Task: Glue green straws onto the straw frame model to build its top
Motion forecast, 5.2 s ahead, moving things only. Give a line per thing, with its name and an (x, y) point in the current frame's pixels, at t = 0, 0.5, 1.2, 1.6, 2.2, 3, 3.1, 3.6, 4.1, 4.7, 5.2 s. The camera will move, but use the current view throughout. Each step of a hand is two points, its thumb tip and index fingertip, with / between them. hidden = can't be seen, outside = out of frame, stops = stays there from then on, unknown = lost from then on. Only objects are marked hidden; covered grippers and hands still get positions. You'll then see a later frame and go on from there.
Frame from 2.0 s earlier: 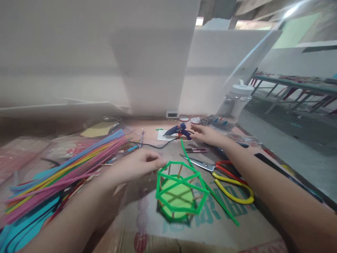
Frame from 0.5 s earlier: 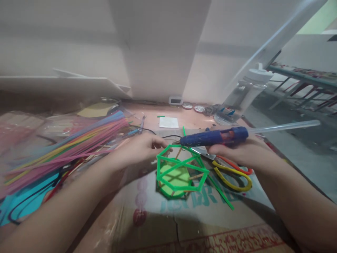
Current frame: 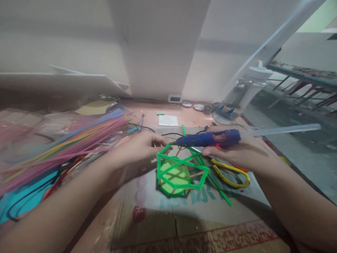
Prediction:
blue hot glue gun: (210, 138) (212, 138) (209, 139) (210, 138) (208, 138) (209, 140) (210, 140) (208, 106) (180, 113) stops
long green straw: (204, 167) (204, 167) (204, 167) (204, 167) (204, 167) (204, 167) (204, 167) (204, 167) (204, 167) (203, 165) (214, 114)
left hand: (170, 150)/(171, 153) (169, 151)/(170, 153) (170, 150)/(170, 152) (171, 150)/(171, 153) (170, 151)/(171, 154) (172, 151)/(171, 155) (172, 151)/(172, 155) (171, 152)/(169, 156) (169, 153)/(167, 155) (162, 161)/(157, 166) (160, 162)/(159, 166)
right hand: (196, 149)/(204, 148) (198, 148)/(211, 150) (194, 146)/(204, 148) (195, 147)/(207, 151) (194, 146)/(206, 146) (195, 148)/(209, 148) (197, 149)/(211, 150) (199, 115)/(199, 114) (177, 121)/(181, 118) (190, 156)/(192, 154) (221, 118)/(215, 114)

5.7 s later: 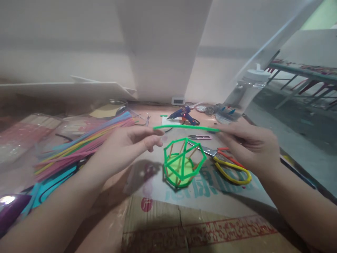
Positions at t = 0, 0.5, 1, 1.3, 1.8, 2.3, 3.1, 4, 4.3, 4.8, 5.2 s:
long green straw: (203, 129) (203, 133) (206, 137) (204, 138) (198, 146) (199, 149) (200, 149) (202, 150) (202, 150) stops
left hand: (159, 136)/(159, 142) (160, 139)/(159, 143) (162, 141)/(163, 143) (162, 145)/(166, 145) (160, 144)/(165, 143) (163, 149)/(166, 157) (168, 148)/(165, 159) (168, 151)/(164, 160) (167, 155)/(168, 161) (170, 150)/(166, 157) (171, 150)/(164, 160)
right hand: (218, 133)/(207, 132) (218, 137)/(207, 134) (213, 138)/(202, 132) (185, 147)/(179, 148) (188, 148)/(183, 147) (185, 151)/(176, 151) (189, 153)/(178, 151) (187, 154)/(181, 154) (189, 152)/(181, 152) (188, 154)/(180, 153) (188, 156)/(181, 154)

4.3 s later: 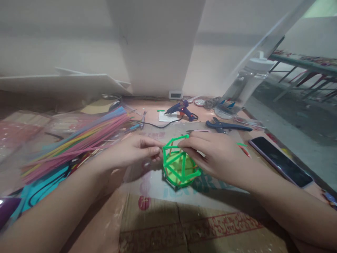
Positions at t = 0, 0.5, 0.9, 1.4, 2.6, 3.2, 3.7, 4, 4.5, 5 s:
green octagonal straw frame model: (180, 160) (180, 160) (180, 160) (180, 160) (181, 161) (175, 162) (173, 161) (173, 160) (171, 162) (174, 161)
long green straw: (201, 146) (203, 147) (203, 147) (204, 148) (212, 153) (202, 167) (201, 176) (203, 176) (194, 169) (203, 182)
left hand: (164, 152)/(165, 158) (167, 147)/(163, 154) (168, 147)/(161, 157) (167, 147)/(161, 157) (168, 147)/(161, 157) (162, 144)/(155, 153) (164, 140)/(159, 150) (164, 139)/(161, 148) (163, 141)/(162, 148) (163, 138)/(163, 145)
right hand: (187, 149)/(179, 149) (186, 150)/(178, 150) (186, 152)/(179, 151) (185, 153)/(180, 153) (198, 155)/(194, 159) (212, 141)/(207, 142) (196, 156)/(197, 149) (197, 149)/(196, 150) (185, 162)/(181, 162) (197, 143)/(199, 144)

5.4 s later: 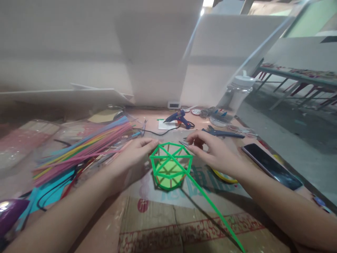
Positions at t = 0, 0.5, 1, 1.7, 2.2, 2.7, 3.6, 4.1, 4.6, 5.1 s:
blue hot glue gun: (177, 117) (177, 117) (177, 117) (177, 117) (177, 117) (185, 116) (212, 114) (211, 119) (206, 128) hidden
long green straw: (199, 188) (201, 188) (198, 185) (201, 189) (201, 191) (197, 185) (198, 186) (196, 183) (201, 185) (181, 191)
left hand: (163, 139)/(162, 147) (162, 146)/(162, 149) (160, 143)/(160, 148) (164, 144)/(158, 151) (161, 142)/(160, 147) (162, 144)/(159, 150) (162, 159)/(175, 160) (157, 147)/(163, 145) (158, 149)/(168, 151) (155, 152)/(162, 157)
right hand: (188, 146)/(188, 145) (191, 135)/(181, 140) (186, 138)/(178, 143) (184, 139)/(177, 146) (195, 126)/(197, 118) unknown

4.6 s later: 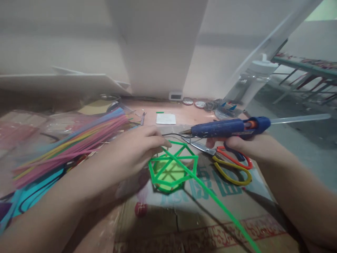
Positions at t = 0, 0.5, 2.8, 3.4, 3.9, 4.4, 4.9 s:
blue hot glue gun: (230, 129) hidden (235, 128) (178, 108) (176, 111) stops
long green straw: (210, 193) (186, 200) (183, 192) (185, 191) (196, 193) (195, 177) (191, 166)
left hand: (159, 149)/(170, 151) (155, 152)/(163, 158) (158, 151)/(163, 157) (160, 154)/(164, 158) (160, 153)/(164, 157) (161, 152)/(165, 156) (149, 142)/(158, 139)

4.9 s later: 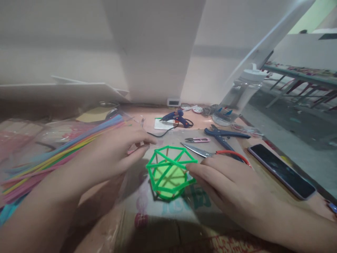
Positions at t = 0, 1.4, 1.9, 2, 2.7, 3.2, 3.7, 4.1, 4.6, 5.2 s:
green octagonal straw frame model: (171, 172) (173, 165) stops
long green straw: (192, 171) (195, 166) (195, 166) (196, 166) (196, 167) (197, 167) (199, 168) (198, 169) (200, 169) (203, 170)
left hand: (148, 149)/(158, 145) (162, 151)/(161, 154) (162, 151)/(163, 154) (160, 149)/(164, 150) (164, 142)/(164, 140) (175, 149)/(170, 161) (174, 154)/(170, 164) (173, 154)/(171, 163) (174, 153)/(171, 163) (139, 129)/(141, 138)
right hand: (201, 178)/(188, 173) (199, 171)/(190, 167) (198, 171)/(190, 169) (198, 172)/(189, 170) (199, 173)/(190, 170) (198, 174)/(188, 170) (199, 172)/(187, 169) (199, 172)/(187, 168) (203, 171)/(189, 170) (200, 173)/(187, 168)

